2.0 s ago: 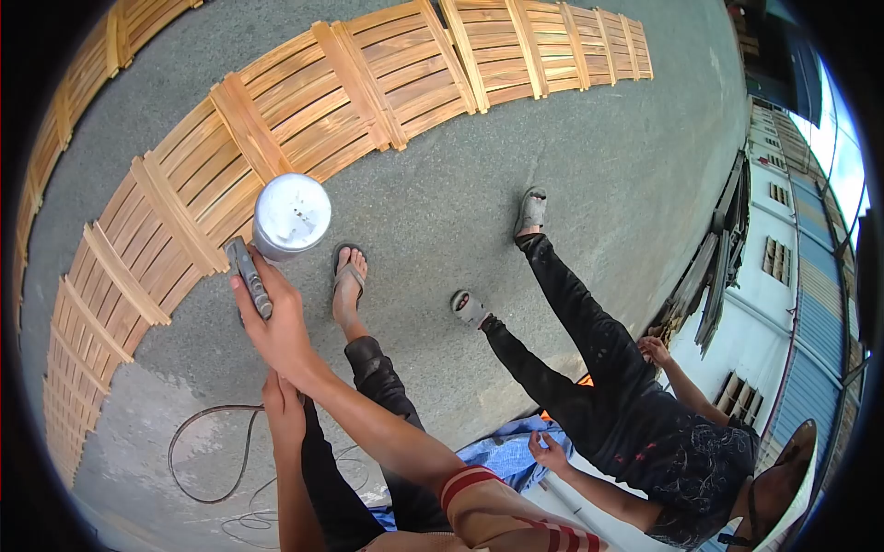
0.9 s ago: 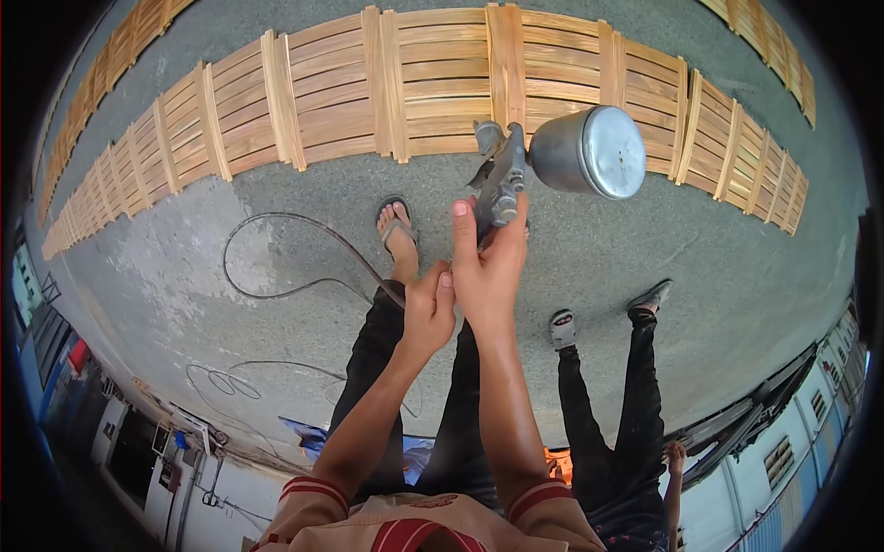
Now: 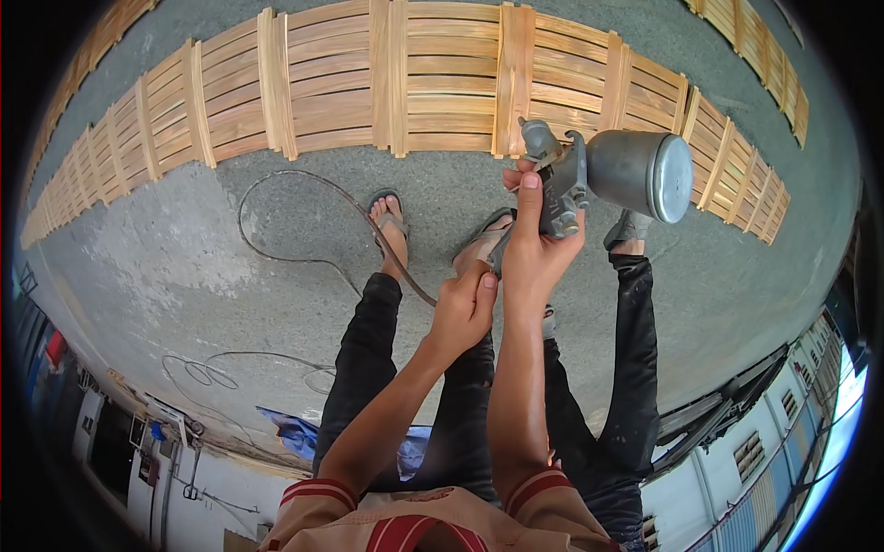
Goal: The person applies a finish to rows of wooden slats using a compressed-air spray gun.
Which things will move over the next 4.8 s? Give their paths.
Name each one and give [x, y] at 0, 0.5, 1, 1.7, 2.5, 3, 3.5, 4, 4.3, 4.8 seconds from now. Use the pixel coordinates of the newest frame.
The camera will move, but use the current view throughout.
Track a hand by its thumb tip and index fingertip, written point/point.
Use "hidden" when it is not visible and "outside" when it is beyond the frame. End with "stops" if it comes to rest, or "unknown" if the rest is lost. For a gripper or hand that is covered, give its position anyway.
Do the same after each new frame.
metal spray gun with paint cup: [588, 175] [553, 179] [546, 171] [653, 162] [710, 245] [743, 274] [736, 221] stops
long air hose: [269, 177] [314, 210] [288, 238] [373, 246] [462, 326] [487, 310] [626, 335] [575, 327] [575, 327] [541, 336]
left hand: [489, 272]/[489, 281] [463, 284]/[466, 291] [455, 288]/[455, 289] [462, 304]/[465, 292] [542, 334]/[544, 326] [565, 323]/[567, 316] [547, 331]/[564, 308] [433, 370]/[424, 339] [434, 364]/[430, 341] [504, 342]/[510, 335]
right hand: [533, 174]/[533, 162] [495, 192]/[526, 163] [486, 188]/[513, 159] [637, 235]/[615, 196] [700, 250]/[708, 249] [727, 268]/[730, 268] [501, 407]/[498, 405] [474, 379]/[498, 359] [477, 362]/[506, 340] [477, 362]/[492, 351]

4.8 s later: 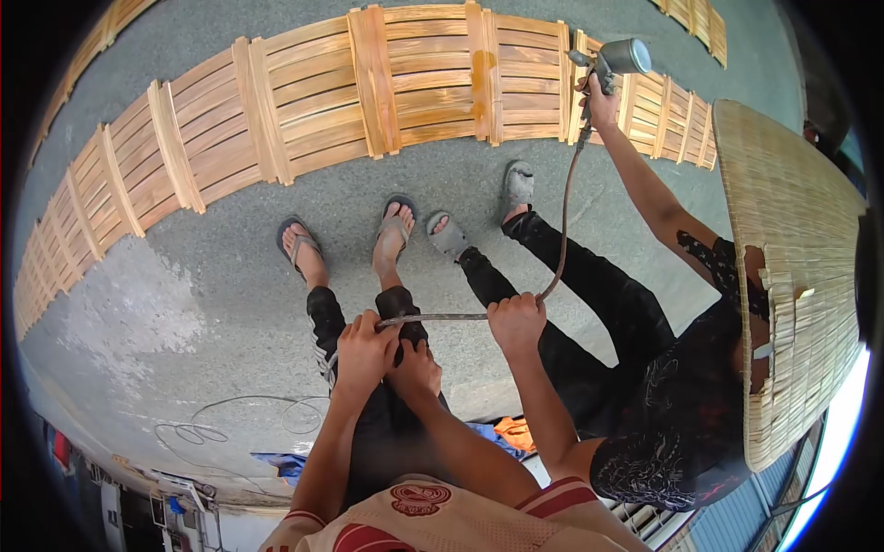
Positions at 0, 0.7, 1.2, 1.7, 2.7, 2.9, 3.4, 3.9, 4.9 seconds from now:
long air hose: [401, 320] [385, 296] [303, 274] stops
left hand: [395, 333]/[398, 326] [390, 346]/[377, 319] [371, 370]/[352, 351] [365, 364]/[349, 352] [361, 359]/[348, 349] stops
right hand: [392, 358]/[406, 344] [413, 362]/[425, 338] [407, 362]/[420, 338] [407, 364]/[419, 338] [404, 369]/[417, 339] [403, 370]/[415, 338] [400, 368]/[413, 342] stops

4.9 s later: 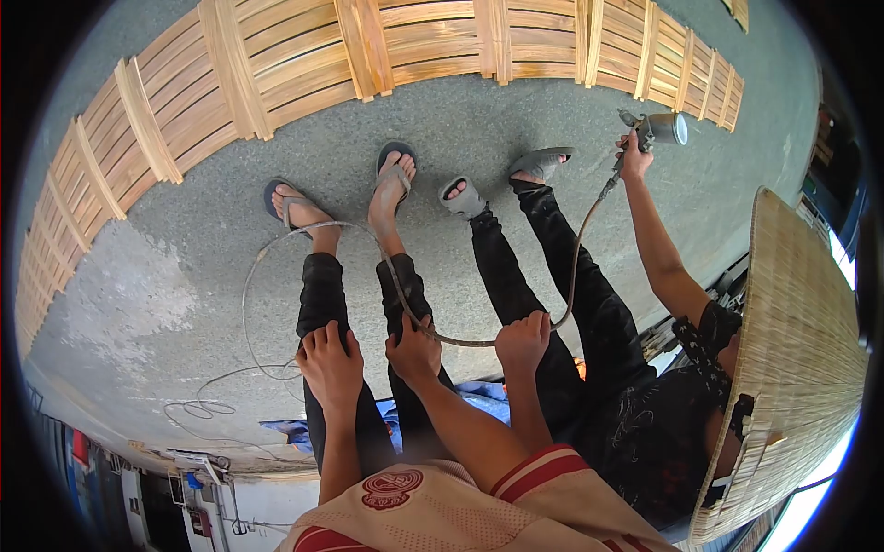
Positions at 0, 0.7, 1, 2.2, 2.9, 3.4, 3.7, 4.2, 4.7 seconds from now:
left hand: [346, 334]/[333, 325] [346, 340]/[332, 331] [336, 347]/[323, 339] [321, 346]/[311, 341] [313, 345]/[304, 339] [308, 341]/[299, 334] [306, 339]/[296, 332] [296, 339]/[288, 334] [306, 342]/[297, 336]
right hand: [394, 339]/[410, 311] [394, 340]/[406, 325] [391, 344]/[403, 334] [383, 338]/[391, 311] [428, 101]/[436, 98] [371, 347]/[372, 313] [446, 32]/[452, 34] [366, 330]/[378, 313] outside

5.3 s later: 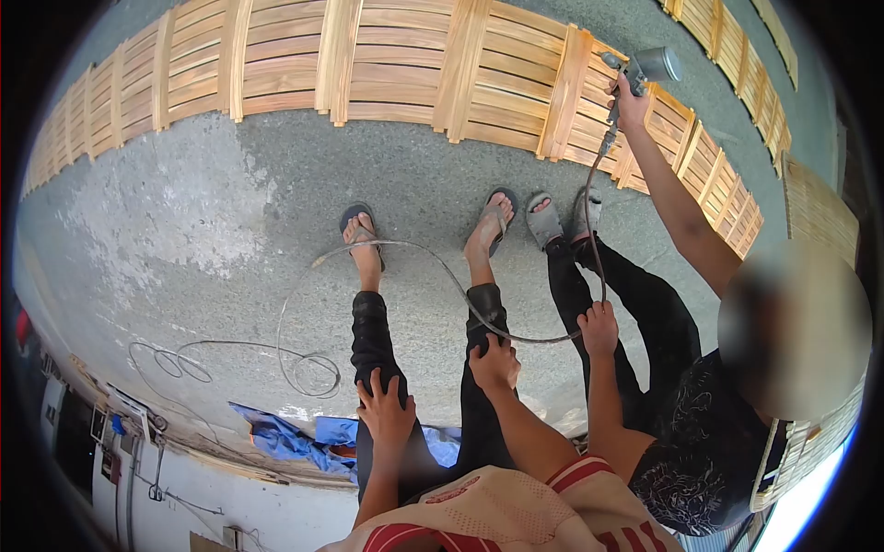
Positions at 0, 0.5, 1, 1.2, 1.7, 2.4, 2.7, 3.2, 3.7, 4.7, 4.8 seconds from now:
left hand: [410, 400]/[395, 378] [385, 378]/[368, 359] [387, 377]/[372, 366] [384, 375]/[371, 365] [378, 372]/[367, 365] [375, 373]/[364, 367] [374, 373]/[362, 367] [372, 374]/[362, 368] [327, 336]/[325, 337] [317, 473]/[319, 468] [321, 507]/[321, 500]
right hand: [475, 346]/[488, 332] [427, 377]/[450, 355] [438, 362]/[450, 350] [443, 373]/[453, 356] [415, 368]/[431, 354] [412, 371]/[429, 359] [411, 374]/[429, 362] [410, 374]/[428, 361] [390, 367]/[407, 355] [448, 455]/[456, 438] [460, 478]/[467, 463]

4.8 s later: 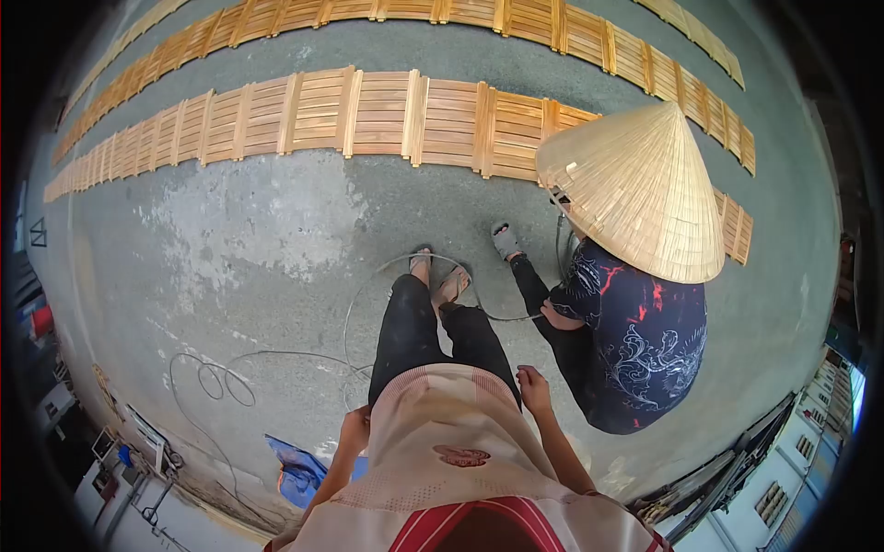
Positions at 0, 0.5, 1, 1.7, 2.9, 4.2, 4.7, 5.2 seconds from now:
left hand: [375, 412]/[375, 411] [322, 445]/[326, 431] [281, 450]/[296, 428] [298, 458]/[310, 441] [293, 467]/[303, 456] [345, 394]/[342, 388] [256, 347]/[254, 348] [306, 379]/[303, 384]
right hand: [510, 376]/[514, 370] [478, 463]/[470, 452] [418, 485]/[414, 467] [438, 497]/[432, 475] [431, 484]/[425, 467] [465, 505]/[462, 492] [399, 520]/[389, 506] [471, 443]/[468, 437]

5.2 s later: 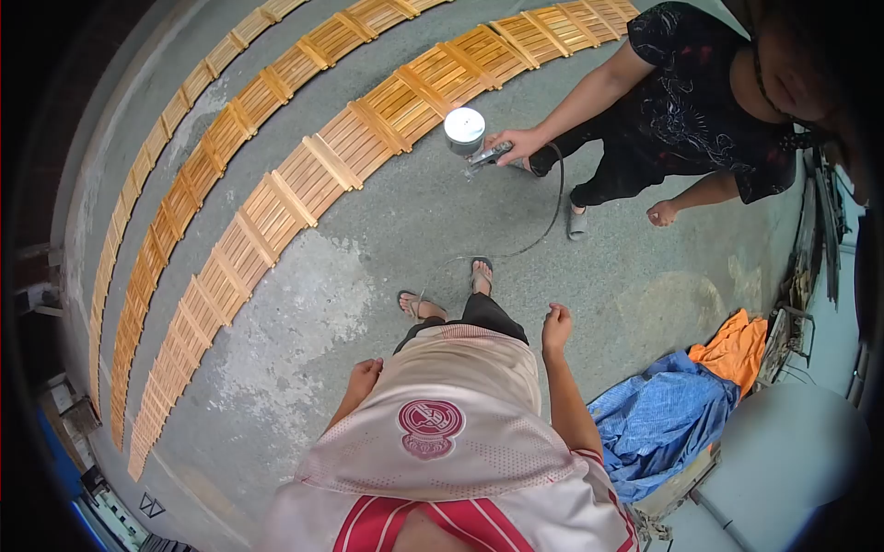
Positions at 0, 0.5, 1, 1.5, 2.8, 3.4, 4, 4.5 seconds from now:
metal spray gun with paint cup: [472, 142] [524, 169] [457, 135] [328, 71] [373, 49] [367, 53] [338, 32] [341, 42]
long air hose: [532, 246] [532, 246] [580, 210] [439, 435] [266, 182] [332, 205] [305, 214] [301, 241]
left hand: [378, 357]/[382, 366] [473, 272]/[477, 279] [517, 176]/[508, 169] [407, 131]/[402, 142] [355, 95]/[354, 97] [391, 184]/[390, 182] [379, 174]/[368, 167] [367, 226]/[366, 237]
right hand: [548, 304]/[545, 305] [547, 185]/[538, 165] [484, 141]/[482, 129] [323, 112]/[330, 100] [306, 62]/[315, 54] [307, 86]/[310, 86] [282, 76]/[288, 75] [281, 79]/[288, 82]

